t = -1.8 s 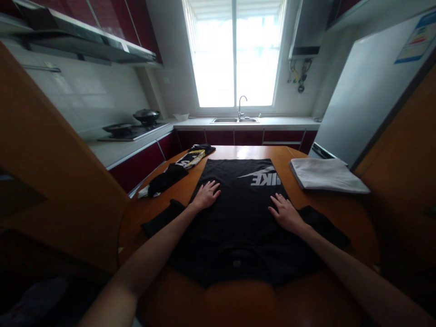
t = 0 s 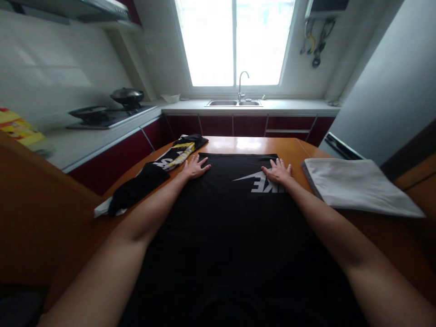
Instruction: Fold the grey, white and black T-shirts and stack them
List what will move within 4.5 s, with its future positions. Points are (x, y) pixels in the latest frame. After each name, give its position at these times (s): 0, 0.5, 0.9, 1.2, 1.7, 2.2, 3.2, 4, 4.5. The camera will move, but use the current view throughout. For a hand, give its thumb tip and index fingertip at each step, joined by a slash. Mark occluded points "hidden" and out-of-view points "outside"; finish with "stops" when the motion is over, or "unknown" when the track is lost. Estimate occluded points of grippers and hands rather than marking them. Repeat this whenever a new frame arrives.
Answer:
left hand: (211, 165)/(207, 158) (213, 166)/(212, 158) (229, 256)/(235, 229) (230, 264)/(234, 233) (230, 274)/(234, 239) (234, 294)/(238, 245) (233, 322)/(237, 249) (206, 253)/(210, 223) (141, 237)/(137, 230)
right hand: (262, 166)/(272, 160) (257, 165)/(260, 161) (250, 237)/(247, 216) (247, 248)/(246, 225) (241, 260)/(239, 235) (238, 269)/(237, 239) (266, 317)/(246, 252) (256, 272)/(247, 248) (254, 269)/(248, 253)

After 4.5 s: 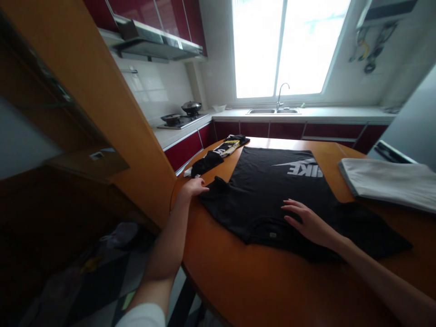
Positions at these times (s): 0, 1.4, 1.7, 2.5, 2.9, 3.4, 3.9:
left hand: (209, 189)/(206, 186) (238, 176)/(240, 173) (235, 179)/(240, 179) (248, 197)/(247, 184) (251, 197)/(247, 184) (242, 182)/(245, 175) (252, 199)/(248, 183)

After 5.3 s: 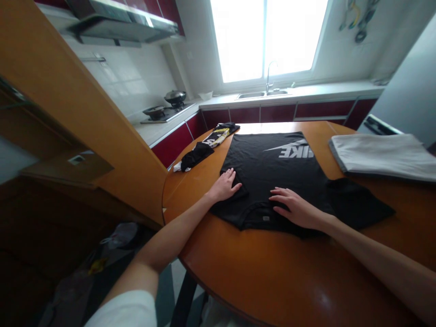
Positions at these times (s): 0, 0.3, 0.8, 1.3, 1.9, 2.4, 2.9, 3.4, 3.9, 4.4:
left hand: (242, 184)/(237, 172) (244, 187)/(237, 172) (247, 191)/(242, 175) (249, 193)/(243, 175) (247, 185)/(246, 170) (256, 189)/(258, 175) (342, 256)/(342, 222) (346, 266)/(348, 234) (348, 264)/(345, 252) (344, 264)/(345, 258)
right hand: (274, 208)/(268, 201) (275, 208)/(268, 201) (275, 208)/(268, 202) (275, 206)/(269, 199) (359, 188)/(369, 190) (365, 197)/(371, 194) (363, 186)/(370, 185) (339, 169)/(341, 165) (318, 170)/(311, 168) (296, 180)/(299, 167)

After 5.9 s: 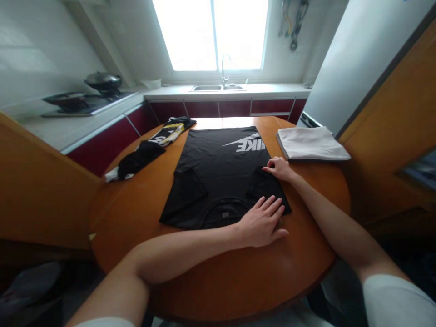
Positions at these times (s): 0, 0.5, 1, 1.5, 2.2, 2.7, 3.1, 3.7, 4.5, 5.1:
left hand: (291, 234)/(286, 208) (293, 231)/(288, 205) (277, 208)/(265, 188) (277, 208)/(267, 188) (290, 225)/(285, 201) (294, 245)/(290, 213) (293, 245)/(291, 214) (294, 246)/(297, 225) (293, 247)/(296, 231) (252, 195)/(261, 188)
right hand: (264, 168)/(269, 169) (267, 163)/(270, 167) (274, 160)/(272, 163) (253, 175)/(254, 163) (288, 147)/(284, 143) (255, 172)/(255, 161) (255, 170)/(257, 160) (256, 168)/(259, 159) (254, 172)/(254, 162) (269, 159)/(266, 151)

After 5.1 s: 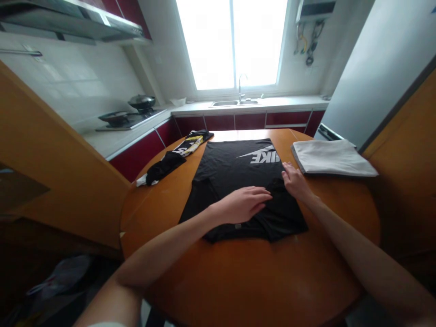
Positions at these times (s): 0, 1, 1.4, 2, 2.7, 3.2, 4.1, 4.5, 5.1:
black Nike T-shirt: (240, 183) (239, 184) (241, 184) (240, 184) (241, 183) (241, 178) (240, 176) (239, 178) (240, 196)
left hand: (265, 207)/(275, 201) (223, 192)/(222, 179) (220, 227)/(220, 222) (203, 243)/(205, 237) (204, 215)/(208, 217) (210, 197)/(212, 197) (190, 208)/(188, 206) (187, 215)/(186, 213) (169, 231)/(168, 229)
right hand: (283, 172)/(280, 163) (264, 186)/(261, 176) (268, 195)/(269, 197) (290, 244)/(283, 237) (290, 231)/(288, 232) (277, 197)/(279, 200) (291, 205)/(292, 203) (291, 210)/(293, 211) (307, 214)/(305, 214)

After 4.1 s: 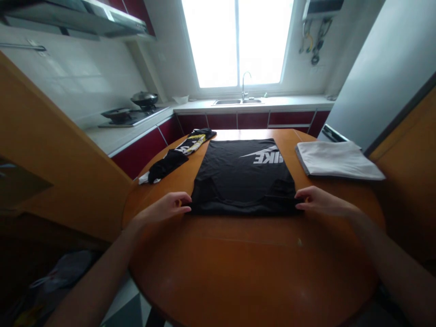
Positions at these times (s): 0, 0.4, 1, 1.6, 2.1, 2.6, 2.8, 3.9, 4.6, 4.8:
black Nike T-shirt: (243, 176) (242, 178) (243, 197) (243, 184) stops
left hand: (192, 208)/(190, 205) (189, 215)/(188, 213) (171, 231)/(169, 229) (199, 184)/(197, 184) (201, 181)/(199, 181) (222, 190)/(222, 179) (225, 196)/(224, 183) (239, 205)/(241, 189) (221, 192)/(219, 180) (221, 195)/(220, 181)
right hand: (294, 207)/(296, 205) (295, 212)/(297, 214) (312, 218)/(310, 217) (284, 180)/(287, 182) (283, 178)/(284, 177) (270, 180)/(270, 171) (265, 189)/(269, 178) (270, 189)/(274, 179) (272, 185)/(274, 176) (274, 185)/(274, 175)

